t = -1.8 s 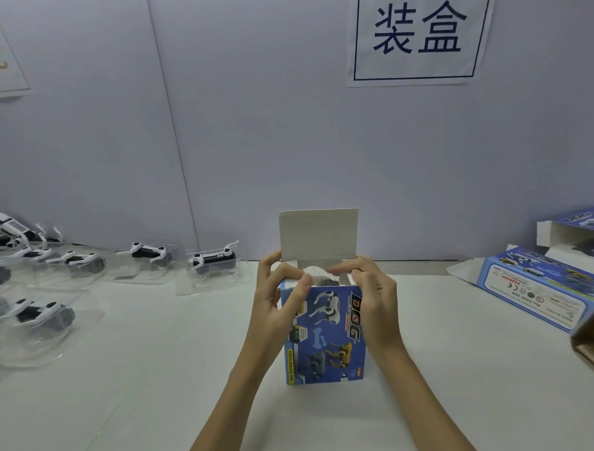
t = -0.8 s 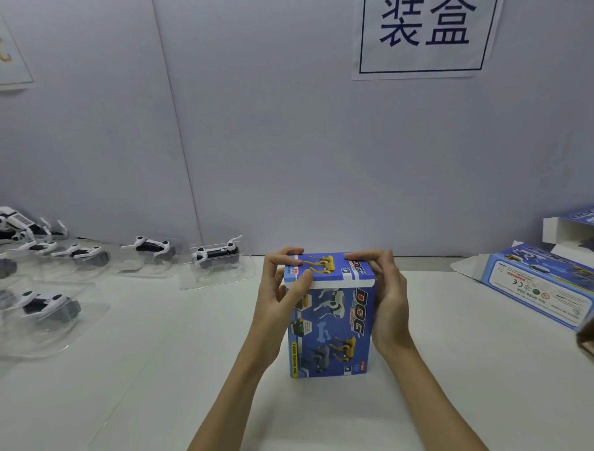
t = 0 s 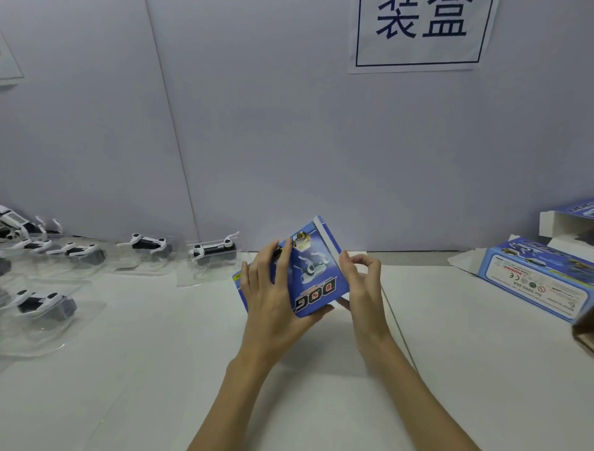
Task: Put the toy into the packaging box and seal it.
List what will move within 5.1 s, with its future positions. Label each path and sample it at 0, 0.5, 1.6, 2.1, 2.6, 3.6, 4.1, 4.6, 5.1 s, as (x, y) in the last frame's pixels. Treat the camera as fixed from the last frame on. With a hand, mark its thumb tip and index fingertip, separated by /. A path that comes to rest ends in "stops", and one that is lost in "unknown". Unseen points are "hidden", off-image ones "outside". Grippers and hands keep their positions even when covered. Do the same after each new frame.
blue DOG toy box: (292, 272) (280, 286) (279, 292) (272, 294) (272, 291) (270, 290) (269, 288) (273, 291) (273, 295)
left hand: (332, 300)/(287, 242) (340, 307)/(301, 242) (340, 319)/(331, 281) (335, 316)/(323, 276) (339, 305)/(316, 265) (337, 305)/(313, 266) (334, 301)/(315, 257) (343, 308)/(320, 261) (345, 310)/(319, 268)
right hand: (342, 254)/(346, 261) (324, 268)/(328, 239) (334, 269)/(330, 248) (321, 269)/(316, 244) (320, 286)/(318, 246) (320, 284)/(315, 243) (316, 288)/(316, 243) (323, 274)/(322, 245) (320, 274)/(318, 246)

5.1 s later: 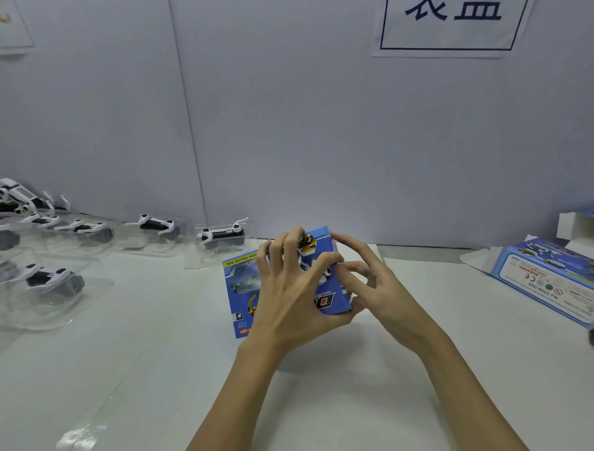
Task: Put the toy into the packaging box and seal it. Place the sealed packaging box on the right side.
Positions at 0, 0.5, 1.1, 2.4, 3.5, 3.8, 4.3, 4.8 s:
blue DOG toy box: (286, 282) (286, 281) (287, 277) (339, 281) (354, 259) outside hidden hidden
blue DOG toy box: (548, 278) (548, 278) (548, 278) (548, 278) (548, 278) (548, 278) (548, 278) (510, 268)
left hand: (359, 301)/(334, 258) (361, 304)/(333, 255) (354, 295)/(332, 247) (318, 272)/(304, 249) (257, 257)/(285, 267) (265, 261)/(292, 277) (277, 267)/(299, 285) (289, 269)/(305, 289)
right hand: (336, 263)/(334, 234) (337, 264)/(342, 231) (335, 266)/(338, 233) (405, 251)/(397, 289) (407, 240)/(404, 277) (557, 226)/(567, 246) (446, 274)/(446, 266) (449, 261)/(440, 243)

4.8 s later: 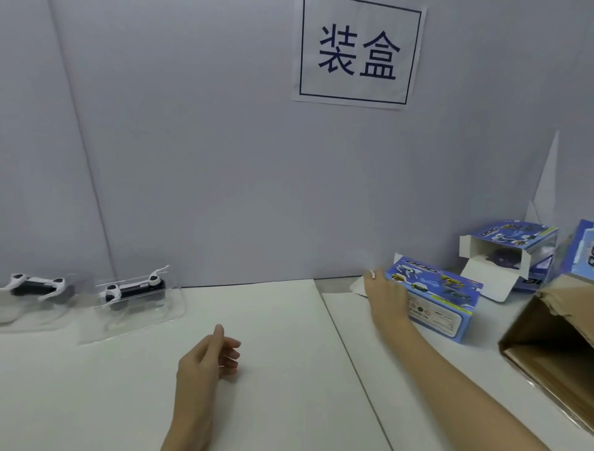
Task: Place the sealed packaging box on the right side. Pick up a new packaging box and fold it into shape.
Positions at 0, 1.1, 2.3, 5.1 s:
blue DOG toy box: (433, 296) (288, 352) (316, 425) (176, 349)
robot dog toy in clear tray: outside outside outside (258, 279)
left hand: (220, 327)/(240, 349) (254, 321)/(189, 285) (268, 314)/(231, 268) (248, 367)/(257, 349)
right hand: (381, 291)/(371, 274) (306, 289)/(313, 272) (335, 286)/(314, 280) (263, 303)/(289, 296)

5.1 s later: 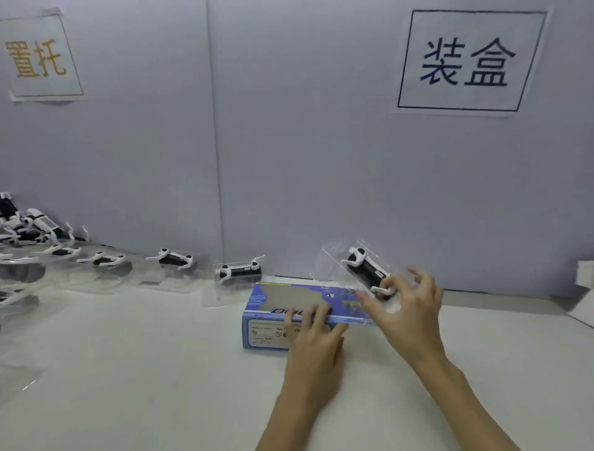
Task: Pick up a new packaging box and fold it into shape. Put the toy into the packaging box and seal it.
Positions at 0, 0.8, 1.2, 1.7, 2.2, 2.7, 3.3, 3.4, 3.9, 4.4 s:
blue DOG toy box: (302, 316) (272, 306) (267, 305) (273, 307) (282, 308) (290, 311) (309, 314) (307, 315) (318, 316) (363, 332)
robot dog toy in clear tray: (368, 272) (394, 306) (372, 307) (371, 314) (380, 323) (376, 338) (369, 325) (367, 326) (356, 314) (385, 308)
left hand: (335, 351)/(345, 337) (307, 313)/(307, 274) (297, 313)/(300, 269) (308, 319)/(312, 276) (317, 325)/(326, 288) (324, 332)/(342, 305) (384, 353)/(351, 297) (393, 362)/(352, 299) (336, 325)/(343, 282) (378, 328)/(329, 276)
right hand: (357, 297)/(379, 295) (391, 310)/(401, 320) (373, 315)/(378, 323) (361, 338)/(376, 304) (371, 346)/(378, 352) (354, 350)/(361, 355) (407, 307)/(389, 307) (407, 307)/(386, 303) (370, 314)/(366, 308) (406, 294)/(403, 302)

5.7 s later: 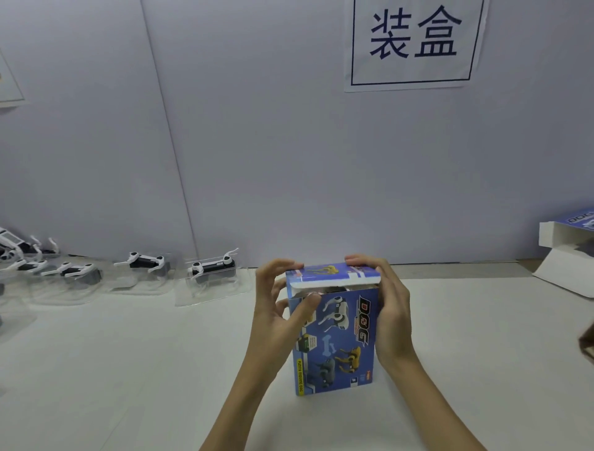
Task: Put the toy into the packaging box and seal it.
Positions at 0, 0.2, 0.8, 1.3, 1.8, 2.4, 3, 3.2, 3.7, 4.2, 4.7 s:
blue DOG toy box: (332, 333) (334, 332) (311, 286) (286, 300) (284, 302) (279, 300) (274, 297) (275, 297) (275, 298) (279, 298) (298, 292)
left hand: (318, 287)/(292, 264) (311, 293)/(299, 281) (339, 314)/(285, 258) (337, 330)/(292, 261) (338, 331)/(318, 273) (329, 320)/(309, 265) (324, 318)/(303, 265) (326, 319)/(306, 266) (324, 315)/(303, 262) (326, 313)/(306, 261) (317, 312)/(273, 283)
right hand: (377, 270)/(355, 263) (382, 270)/(355, 268) (340, 277)/(354, 274) (336, 285)/(340, 262) (331, 292)/(333, 259) (327, 293)/(324, 261) (328, 295)/(324, 267) (331, 295)/(325, 266) (317, 301)/(324, 261) (318, 302)/(321, 274) (324, 296)/(343, 259)

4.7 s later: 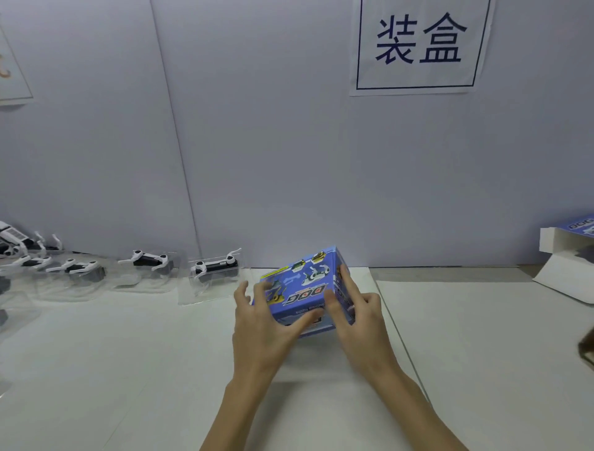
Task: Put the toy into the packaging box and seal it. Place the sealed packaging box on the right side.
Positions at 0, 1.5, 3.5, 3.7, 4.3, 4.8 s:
blue DOG toy box: (302, 293) (332, 303) hidden hidden hidden hidden
blue DOG toy box: (572, 241) (572, 241) (567, 241) (499, 250) (347, 279) (330, 318)
left hand: (321, 313)/(277, 283) (269, 291)/(282, 281) unknown
right hand: (328, 297)/(346, 261) (372, 282)/(379, 284) (514, 285)/(516, 276) (465, 281)/(468, 268) (427, 259)/(391, 278) (353, 289)/(359, 264)

